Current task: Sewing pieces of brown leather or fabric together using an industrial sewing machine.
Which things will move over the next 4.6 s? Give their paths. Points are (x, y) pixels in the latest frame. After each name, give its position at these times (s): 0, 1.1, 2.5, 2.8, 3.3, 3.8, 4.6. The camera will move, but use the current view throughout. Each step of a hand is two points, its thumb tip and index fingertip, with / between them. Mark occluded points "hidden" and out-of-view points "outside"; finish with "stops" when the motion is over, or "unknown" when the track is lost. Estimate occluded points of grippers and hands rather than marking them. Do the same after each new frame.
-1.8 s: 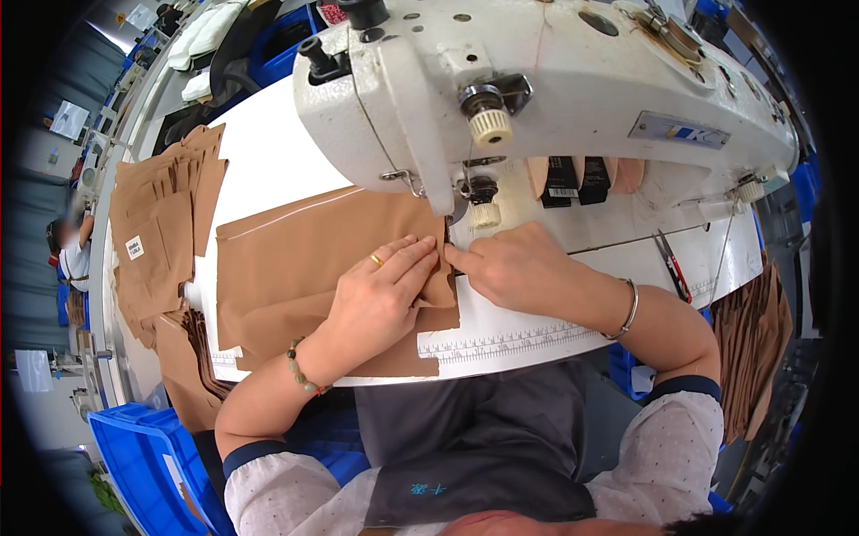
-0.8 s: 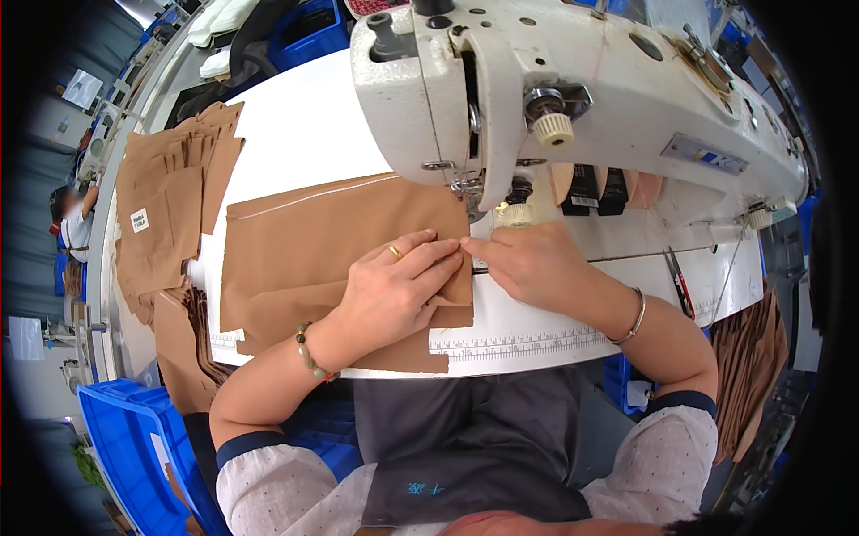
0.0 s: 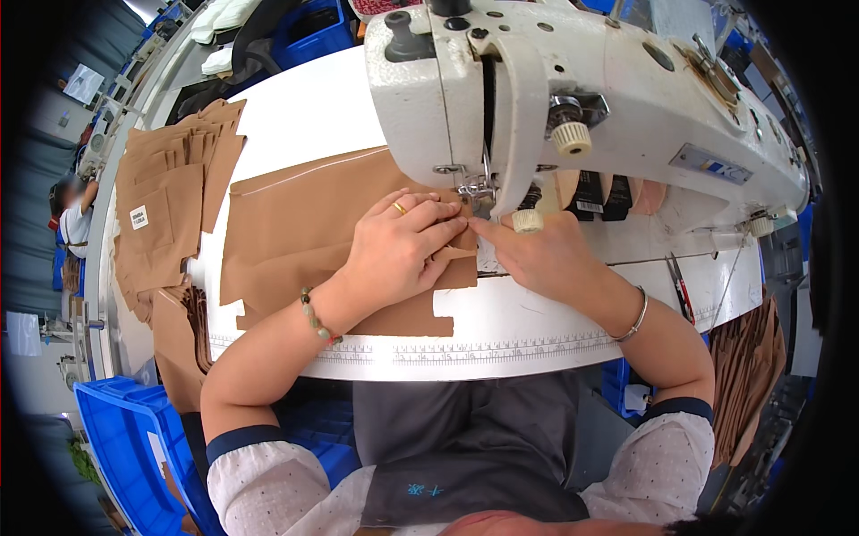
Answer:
brown fabric pouch lining: (344, 244) (348, 241) (332, 197) (332, 243) (368, 300) (383, 307) (380, 307)
left hand: (443, 248)/(463, 220) (432, 290)/(456, 279) (398, 210)/(411, 177) (375, 269)/(348, 223) (364, 277)/(375, 306) (449, 243)/(436, 217) (451, 254)/(432, 236)
right hand: (497, 246)/(481, 231) (494, 294)/(477, 289) (486, 262)/(474, 249) (454, 319)/(433, 299) (458, 311)/(458, 297) (476, 313)/(475, 307) (470, 310)/(466, 298)

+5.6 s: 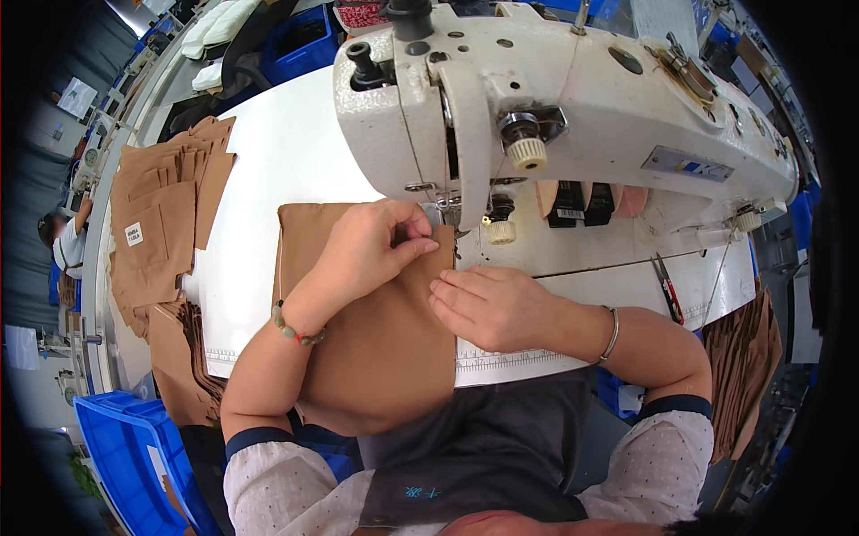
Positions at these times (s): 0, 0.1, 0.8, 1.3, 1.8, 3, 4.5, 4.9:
brown fabric pouch lining: (366, 316) (367, 315) (368, 316) (370, 316) (374, 315) (368, 313) (372, 332) (372, 336)
left hand: (427, 247)/(416, 235) (426, 248)/(417, 235) (432, 242)/(420, 234) (429, 234)/(420, 228) (430, 228)/(418, 218) (420, 253)/(440, 221) (431, 435)/(447, 432) (436, 440)/(447, 431)
right hand: (456, 317)/(444, 298) (456, 317)/(443, 299) (462, 315)/(452, 298) (464, 311)/(451, 294) (468, 305)/(453, 288) (467, 302)/(455, 286) (458, 439)/(455, 442) (457, 453)/(457, 457)

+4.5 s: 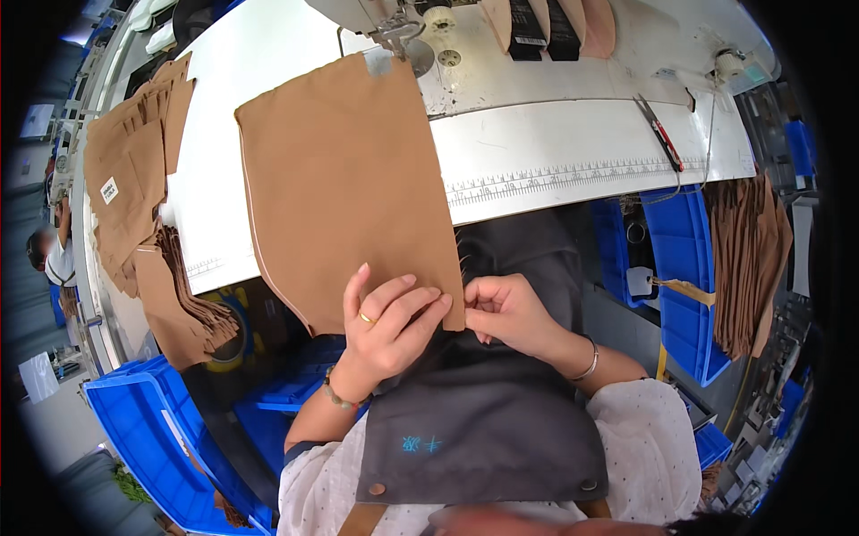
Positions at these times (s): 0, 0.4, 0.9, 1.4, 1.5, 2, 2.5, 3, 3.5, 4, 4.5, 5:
brown fabric pouch lining: (346, 201) (345, 203) (347, 199) (347, 205) (346, 204) (346, 198) (341, 163) (333, 134) (325, 101) (315, 74) (313, 71) (314, 64)
left hand: (427, 311)/(442, 302) (432, 315)/(442, 301) (406, 313)/(404, 308) (281, 292)/(285, 299) (278, 290)/(283, 296) (267, 277)/(278, 297) (263, 234)/(265, 256) (259, 192)/(256, 213) (256, 147)/(251, 167) (254, 112)/(241, 120) (379, 125)/(400, 94) (377, 125)/(401, 96)
right hand: (457, 313)/(455, 317) (458, 328)/(459, 333) (468, 323)/(464, 313) (473, 320)/(473, 319) (470, 321)/(472, 318) (475, 309)/(472, 305) (469, 259)/(463, 250) (460, 211)/(456, 201) (437, 155)/(441, 148) (420, 110)/(429, 107) (446, 111)/(429, 103) (445, 121)/(418, 109)

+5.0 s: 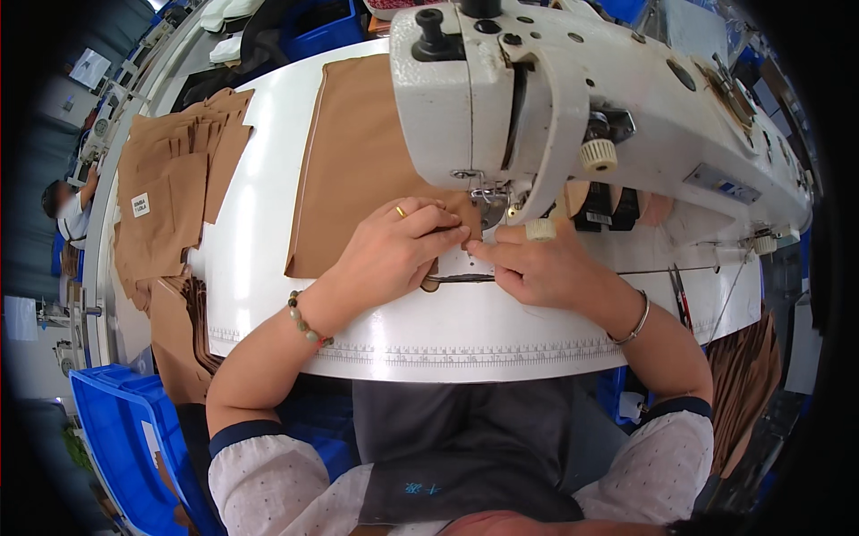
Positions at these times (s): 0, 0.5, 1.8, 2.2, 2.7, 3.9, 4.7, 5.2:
brown fabric pouch lining: (383, 172) (381, 151) (340, 273) (349, 273) (351, 272) (352, 275) (355, 264) (357, 264)
left hand: (431, 253)/(461, 234) (430, 213)/(459, 196) (426, 224)/(426, 191) (448, 224)/(436, 218) (451, 233)/(443, 216) (453, 232)/(441, 221) (456, 200)/(463, 176) (455, 198)/(458, 175)
right hand: (496, 267)/(474, 250) (493, 234)/(478, 217) (461, 316)/(445, 292) (470, 314)/(457, 301) (471, 300)/(456, 283) (477, 286)/(469, 273) (483, 256)/(473, 247) (487, 254)/(474, 245)

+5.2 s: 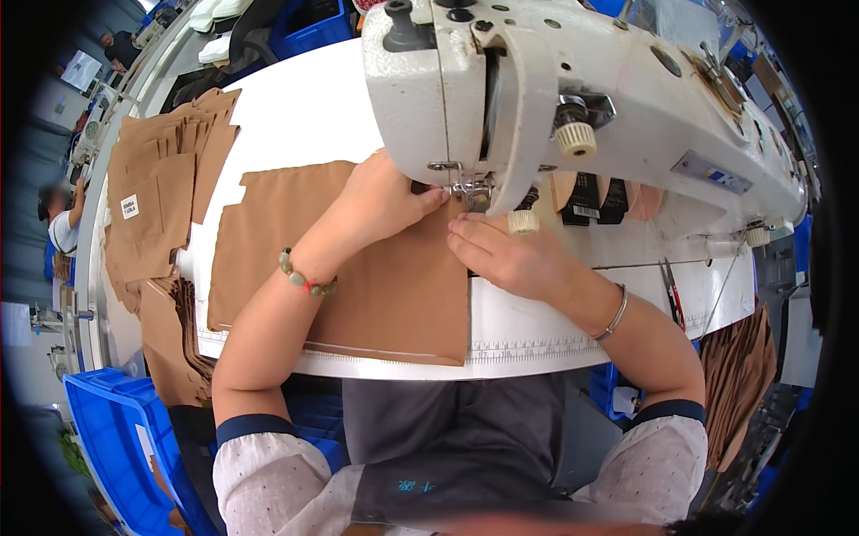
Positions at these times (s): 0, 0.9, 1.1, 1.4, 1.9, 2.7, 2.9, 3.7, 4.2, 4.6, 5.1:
brown fabric pouch lining: (342, 261) (339, 269) (340, 270) (345, 267) (339, 264) (335, 208) (333, 194) (332, 167) stops
left hand: (440, 194)/(443, 171) (427, 353)/(430, 355) (431, 356)/(430, 353) (430, 361)/(430, 360) (441, 335)/(446, 298) (436, 265)/(440, 220) (437, 245)/(440, 202) (443, 239)/(446, 224) (429, 247)/(444, 236) (430, 251)/(441, 241) (422, 264)/(442, 240)
right hand: (473, 250)/(460, 241) (470, 359)/(458, 347) (472, 362)/(460, 348) (474, 367)/(466, 359) (480, 371)/(477, 360) (476, 302)/(478, 297) (474, 280)/(477, 276) (467, 232)/(469, 230) (480, 249)/(466, 237) (486, 254)/(468, 239) (485, 257)/(474, 249)

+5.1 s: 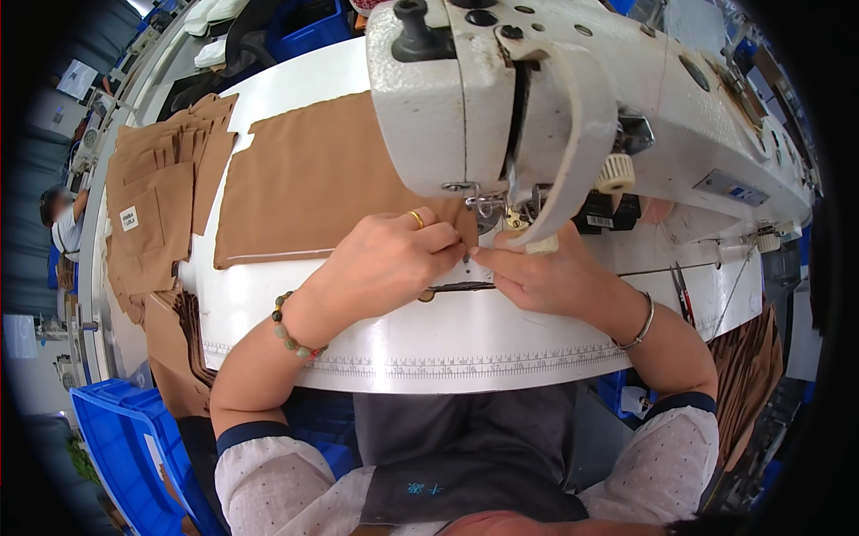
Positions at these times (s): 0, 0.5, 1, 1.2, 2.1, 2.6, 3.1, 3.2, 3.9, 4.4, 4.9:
brown fabric pouch lining: (336, 178) (328, 167) (327, 163) (323, 178) (383, 370) (399, 390) (383, 417) (385, 416) (374, 437) (278, 329) (344, 261)
left hand: (431, 274)/(451, 250) (436, 223)/(450, 208) (400, 220)/(408, 204) (352, 242)/(341, 237) (291, 331)/(275, 306) (382, 322)/(373, 321) (364, 348)/(362, 336) (362, 344)/(359, 336) (339, 347)/(338, 350) (363, 252)/(359, 241) (436, 216)/(435, 204)
right hand: (496, 265)/(485, 258) (486, 234)/(482, 226) (489, 238)/(483, 228) (492, 247)/(484, 235) (475, 406)/(451, 383) (462, 356)/(470, 312) (454, 368)/(450, 361) (456, 372)/(448, 361) (451, 424)/(418, 425) (405, 369)/(399, 358) (462, 311)/(452, 296)

